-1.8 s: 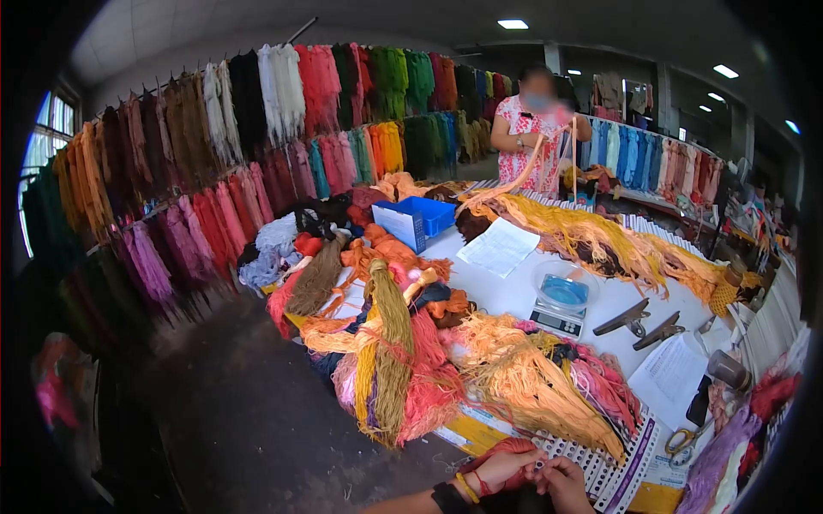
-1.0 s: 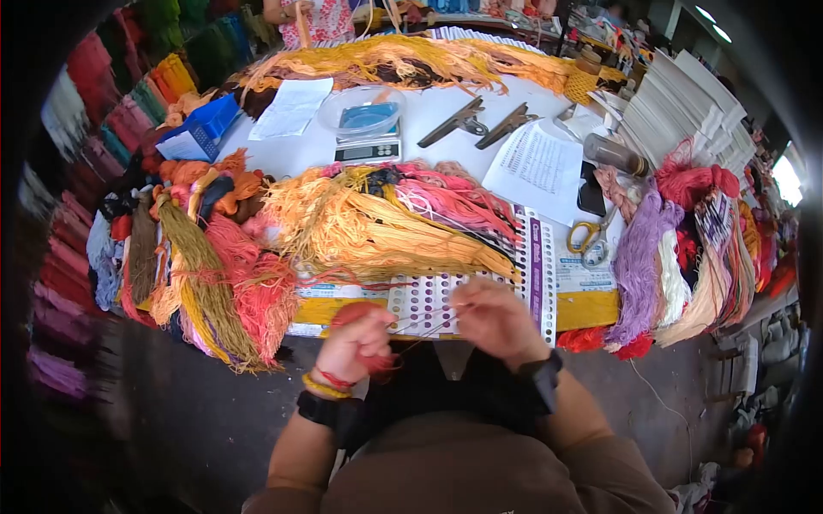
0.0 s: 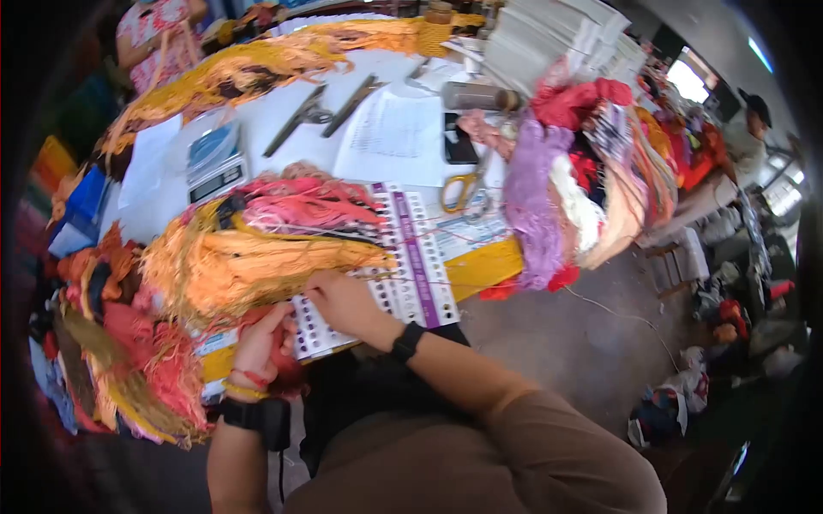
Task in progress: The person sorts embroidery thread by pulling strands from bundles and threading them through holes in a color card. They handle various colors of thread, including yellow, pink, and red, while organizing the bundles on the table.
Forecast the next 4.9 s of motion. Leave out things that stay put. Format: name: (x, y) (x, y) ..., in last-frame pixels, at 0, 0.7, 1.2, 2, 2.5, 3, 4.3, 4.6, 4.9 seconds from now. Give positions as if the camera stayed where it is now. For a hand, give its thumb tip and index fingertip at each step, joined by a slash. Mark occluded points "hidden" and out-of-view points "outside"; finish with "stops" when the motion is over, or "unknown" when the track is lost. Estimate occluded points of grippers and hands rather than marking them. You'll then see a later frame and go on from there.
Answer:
coral red thread bundle: (283, 360) (271, 315) (265, 344) (171, 395) (274, 378) (257, 375) (267, 342) (278, 326) (280, 314)
left hand: (280, 306)/(293, 310) (297, 313)/(297, 315) (260, 312)/(277, 302) (118, 357)/(126, 343) (249, 339)/(279, 319) (245, 344)/(270, 328) (276, 311)/(291, 310) (303, 298)/(313, 301) (315, 295)/(319, 292)
right hand: (312, 292)/(313, 290) (309, 298)/(311, 294) (316, 301)/(317, 296) (304, 311)/(303, 297) (280, 347)/(278, 347) (277, 358)/(278, 354) (326, 290)/(327, 288) stops

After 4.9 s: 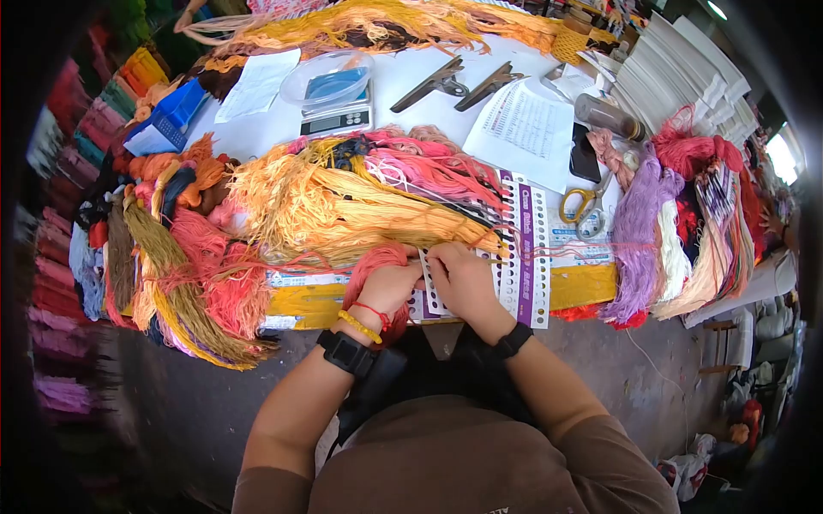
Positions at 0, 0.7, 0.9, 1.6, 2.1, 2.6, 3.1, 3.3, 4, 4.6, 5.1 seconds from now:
coral red thread bundle: (381, 270) (368, 285) (380, 287) (191, 312) (337, 327) (343, 330) (343, 314) (340, 313) (297, 347) (286, 347) (390, 286)
left hand: (425, 262)/(428, 260) (385, 265)/(400, 260) (395, 258)/(416, 253) (146, 268)/(165, 260) (349, 300)/(380, 278) (347, 293)/(385, 284) (373, 307)/(378, 272) (374, 311)/(376, 272) (307, 331)/(323, 330) (285, 309)/(301, 308) (424, 258)/(433, 264)
right hand: (435, 261)/(436, 257) (436, 266)/(438, 261) (442, 265)/(442, 259) (431, 275)/(433, 262) (370, 313)/(368, 311) (392, 298)/(391, 309) (386, 319)/(384, 314) (386, 316)/(386, 315) (439, 270)/(434, 271) (609, 197)/(603, 191) (453, 259)/(454, 256)

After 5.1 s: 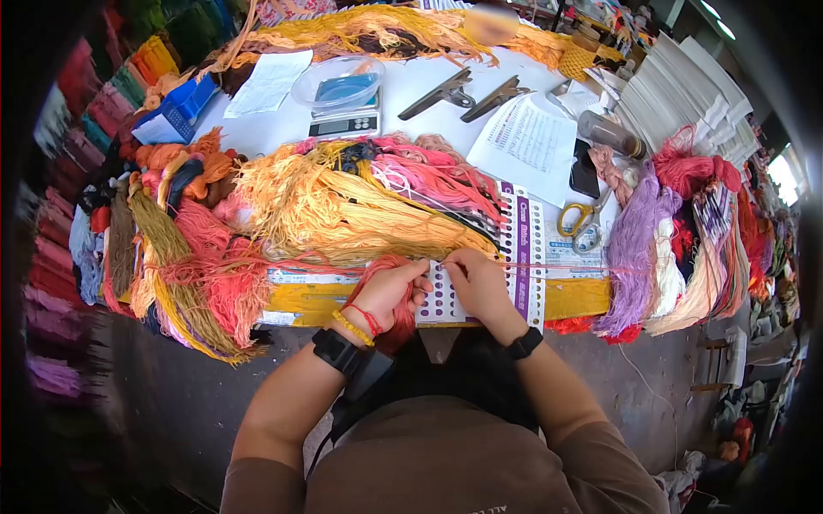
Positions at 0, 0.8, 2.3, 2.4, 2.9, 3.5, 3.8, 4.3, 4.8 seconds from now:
coral red thread bundle: (390, 288) (400, 265) (206, 295) (233, 302) (376, 331) (369, 326) (364, 322) (355, 317) (353, 316)
left hand: (424, 263)/(432, 270) (435, 270)/(430, 281) (178, 241)/(188, 242) (198, 243)/(216, 242) (377, 290)/(408, 284) (379, 302)/(391, 298) (372, 296)/(383, 293) (370, 296)/(384, 291) (381, 307)/(386, 288)
right hand: (451, 265)/(453, 263) (449, 267)/(451, 264) (444, 276)/(449, 261) (449, 266)/(449, 258) (389, 322)/(392, 318) (395, 310)/(398, 319) (394, 305)/(389, 314) (394, 313)/(391, 318) (390, 318)/(392, 318)

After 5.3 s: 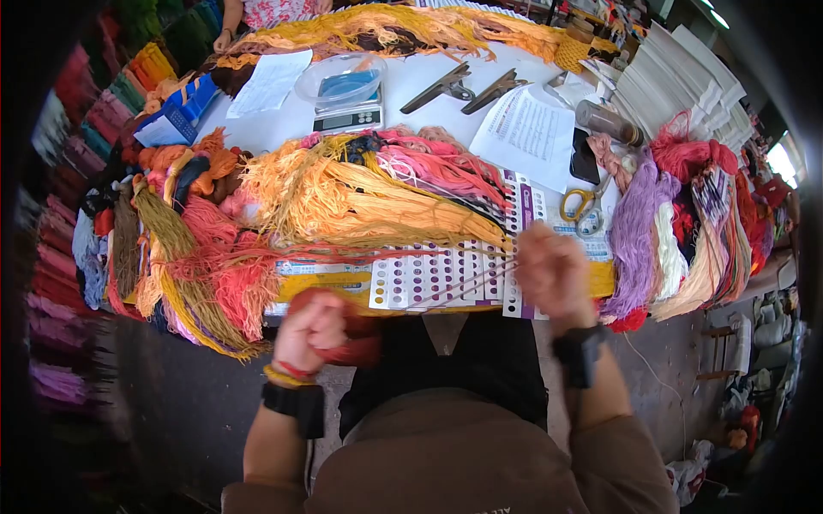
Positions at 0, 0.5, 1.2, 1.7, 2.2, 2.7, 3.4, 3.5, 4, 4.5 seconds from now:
coral red thread bundle: (329, 321) (357, 291) (416, 271) (418, 267) (420, 259) (417, 260) (416, 264) (417, 264) (417, 270) (415, 271)
left hand: (317, 301)/(332, 301) (373, 264)/(395, 262) (450, 245)/(454, 258) (457, 250)/(460, 262) (458, 263)/(454, 235) (460, 265)/(451, 249) (461, 259)/(466, 255) (460, 262)/(466, 258) stops
right hand: (556, 241)/(550, 242) (581, 214)/(574, 208) (478, 253)/(478, 250) (475, 255)/(477, 251) (473, 250)/(473, 247) (477, 236)/(476, 234) (481, 240)/(482, 239) (481, 241)/(482, 239) (481, 237)/(481, 237) (478, 219)/(476, 219)

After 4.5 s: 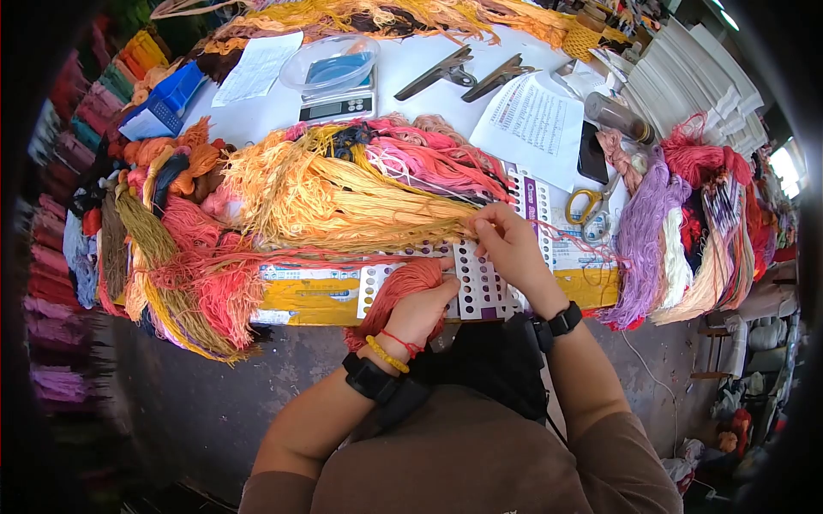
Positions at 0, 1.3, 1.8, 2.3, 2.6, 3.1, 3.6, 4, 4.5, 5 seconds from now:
coral red thread bundle: (406, 281) (397, 279) (407, 282) (176, 321) (116, 376) (99, 232) (101, 262) (149, 316) (168, 319) (149, 298)
olive gold thread bundle: (158, 257) (158, 257) (158, 257) (158, 257) (158, 257) (158, 238) (138, 239) (177, 248) (168, 262) (172, 245)
left hand: (455, 280)/(460, 266) (421, 259)/(437, 262) (440, 261)/(456, 264) (151, 288)/(160, 298) (77, 342)/(83, 335) (109, 198)/(111, 197) (108, 224)/(107, 215) (168, 283)/(162, 269) (198, 287)/(185, 257) (165, 255)/(154, 236)
right hand: (476, 226)/(474, 226) (477, 271)/(479, 264) (466, 281)/(472, 264) (453, 285)/(465, 252) (455, 285)/(462, 257) (453, 281)/(455, 267) (284, 263)/(281, 250) (176, 280)/(172, 268) (173, 286)/(174, 279) (150, 338)/(155, 331)

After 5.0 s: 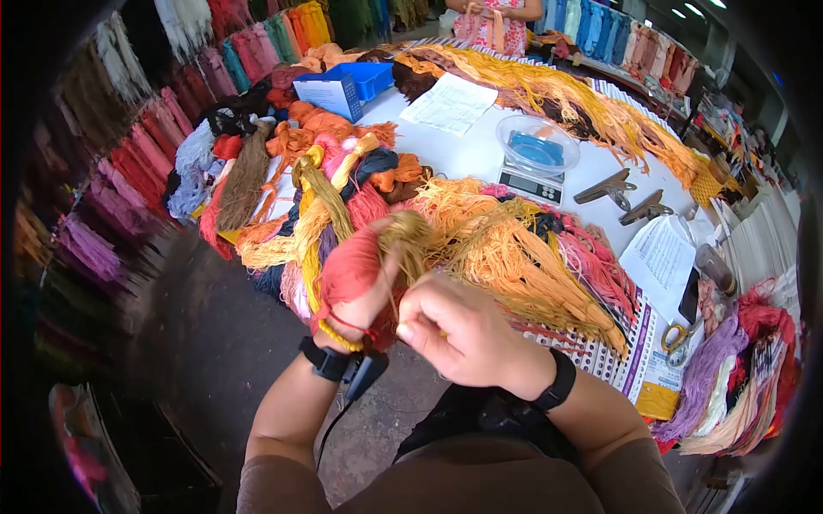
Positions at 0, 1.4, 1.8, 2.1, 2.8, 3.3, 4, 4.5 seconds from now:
coral red thread bundle: (352, 272) (319, 233) (293, 216) (277, 182) (470, 304) (464, 308) (530, 320) (546, 309)
olive gold thread bundle: (396, 238) (361, 220) (340, 210) (337, 193) (337, 205) stops
olive gold thread strand: (396, 302) (527, 284) (529, 290) (531, 295) (538, 311) (558, 309) (598, 350) (611, 352)
left hand: (400, 246)/(392, 221) (349, 207)/(339, 191) (319, 185)/(312, 171) (313, 157)/(306, 144) (527, 320)/(536, 291) (511, 313)/(511, 330) (565, 318)/(560, 331) (571, 299)/(567, 309)
right hand: (408, 325)/(421, 321) (674, 346)/(678, 351) (768, 348)/(767, 350) (764, 376)/(763, 381) (558, 313)/(561, 309) (598, 313)/(600, 310) (664, 327)/(663, 330) (711, 355)/(713, 345)

